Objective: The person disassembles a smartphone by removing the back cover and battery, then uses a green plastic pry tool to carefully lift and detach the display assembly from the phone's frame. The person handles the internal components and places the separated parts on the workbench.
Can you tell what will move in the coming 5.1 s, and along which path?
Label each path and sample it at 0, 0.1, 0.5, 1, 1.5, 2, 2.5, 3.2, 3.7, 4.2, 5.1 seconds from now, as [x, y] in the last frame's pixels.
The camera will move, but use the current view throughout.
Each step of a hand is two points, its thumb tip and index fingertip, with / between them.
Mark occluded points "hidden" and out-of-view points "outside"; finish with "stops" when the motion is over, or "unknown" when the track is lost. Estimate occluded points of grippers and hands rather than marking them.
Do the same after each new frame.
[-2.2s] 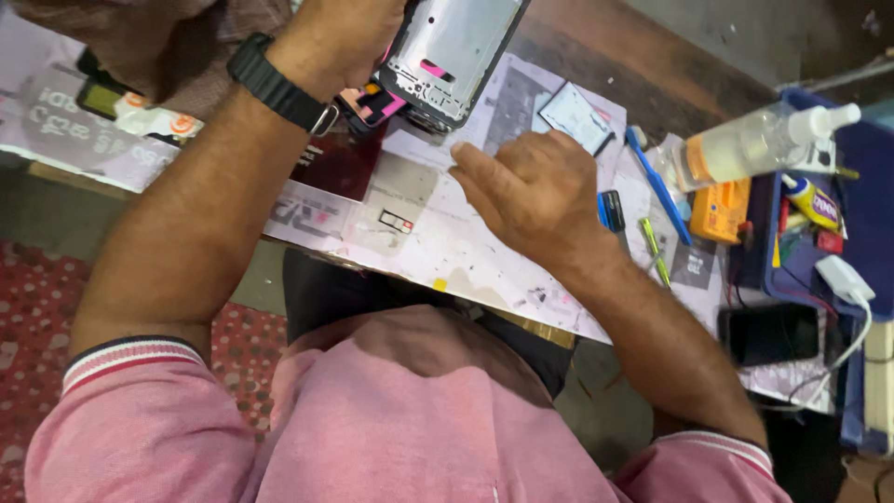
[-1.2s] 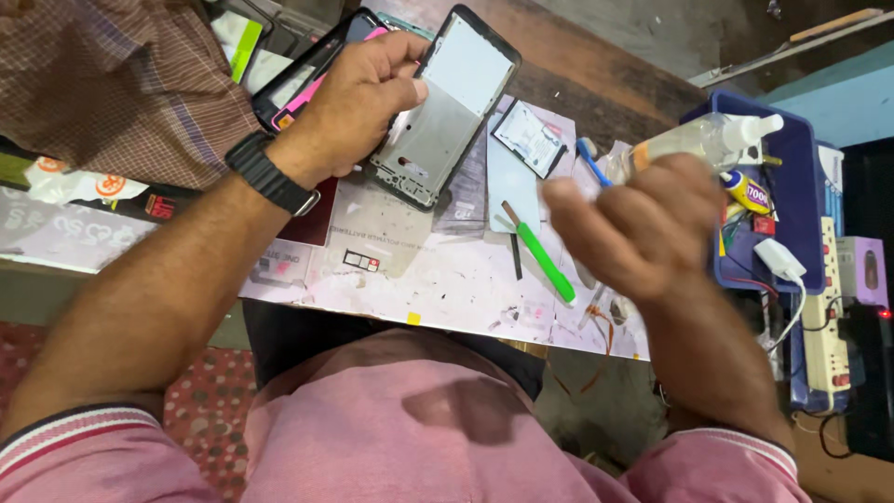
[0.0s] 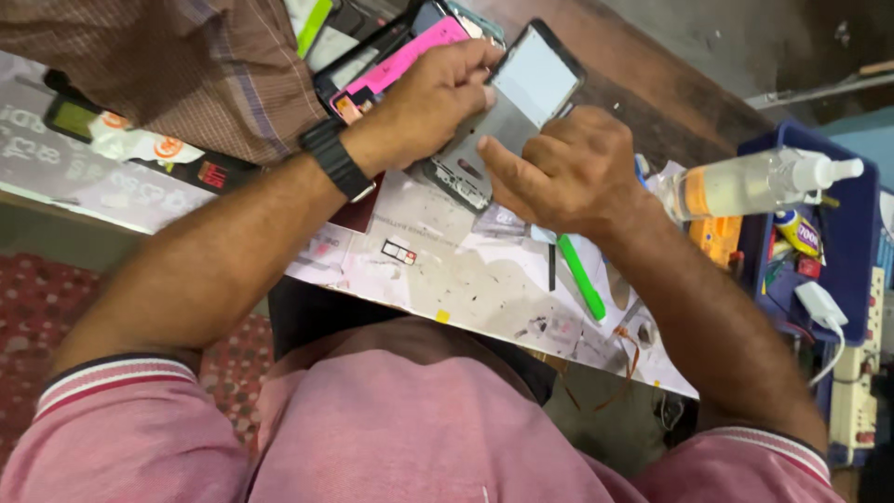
black phone frame with silver inner plate: [506, 115] [503, 110] [513, 122] [509, 113] [513, 114] [518, 120] [517, 114] [509, 123] [557, 157] [538, 167] [557, 157]
pink-backed phone display: [398, 67] [398, 67] [398, 67] [398, 67] [398, 67] [398, 67] [398, 67] [398, 67] [416, 86] [406, 79] [520, 104]
left hand: [490, 97]/[514, 77] [487, 100]/[511, 79] [496, 106]/[518, 89] [496, 96]/[517, 77] [500, 97]/[520, 72] [499, 103]/[527, 76] [500, 105]/[521, 78] [493, 105]/[519, 77] [371, 135]/[370, 95] [348, 120]/[344, 101] [534, 254]/[579, 158]
right hand: [499, 161]/[482, 144] [504, 183]/[492, 171] [462, 240]/[454, 200] [455, 266]/[465, 198] [490, 276]/[506, 215] [542, 201]/[564, 133] [450, 255]/[455, 180] [521, 161]/[576, 112] [608, 140]/[609, 121] [589, 144]/[589, 125] [596, 144]/[598, 123]

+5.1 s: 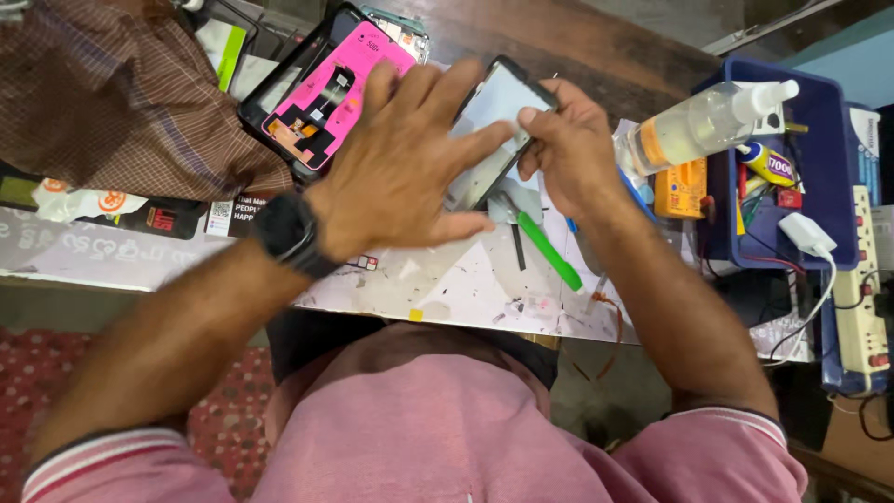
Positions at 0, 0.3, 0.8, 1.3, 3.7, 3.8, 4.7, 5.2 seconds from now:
black phone frame with silver inner plate: [496, 129] [486, 128] [496, 155] [435, 140] [464, 181] stops
yellow T7000 glue tube: [770, 163] [770, 163] [770, 163] [770, 163] [770, 163] [770, 163] [648, 196] [562, 220]
left hand: [481, 233]/[501, 127] [434, 216]/[400, 61] [498, 202]/[466, 75] [451, 179]/[421, 126] [452, 218]/[456, 164] [451, 213]/[455, 165] [492, 142]/[505, 92] [543, 184]/[543, 174]
right hand: [530, 107]/[529, 85] [537, 102]/[534, 81] [538, 132]/[533, 111] [522, 191]/[535, 176] unknown

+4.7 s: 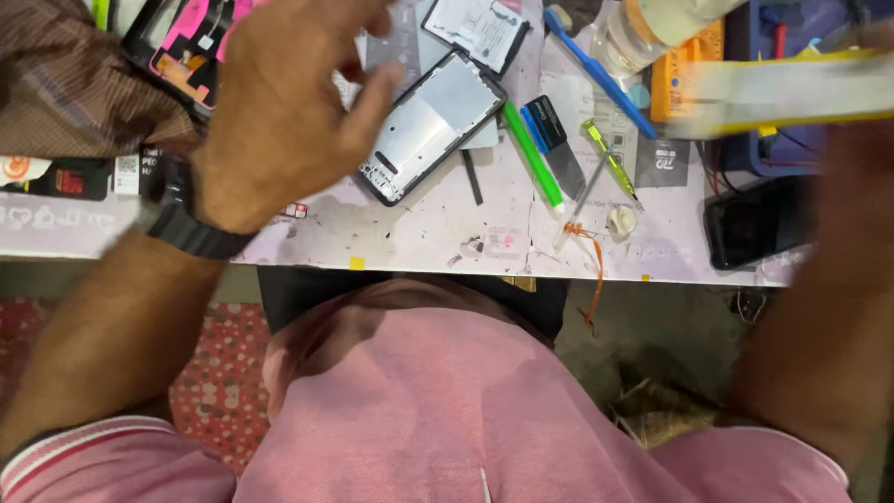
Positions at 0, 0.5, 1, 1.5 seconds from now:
black phone frame with silver inner plate: [426, 129] [426, 129] [455, 123] [449, 135]
yellow T7000 glue tube: [661, 108] [521, 162] [615, 132] [580, 140]
green-handled pry tool: [531, 151] [531, 151] [531, 151] [556, 134]
left hand: [406, 75]/[396, 4] [478, 122]/[484, 107] [450, 181]/[421, 87] [444, 190]/[414, 85]

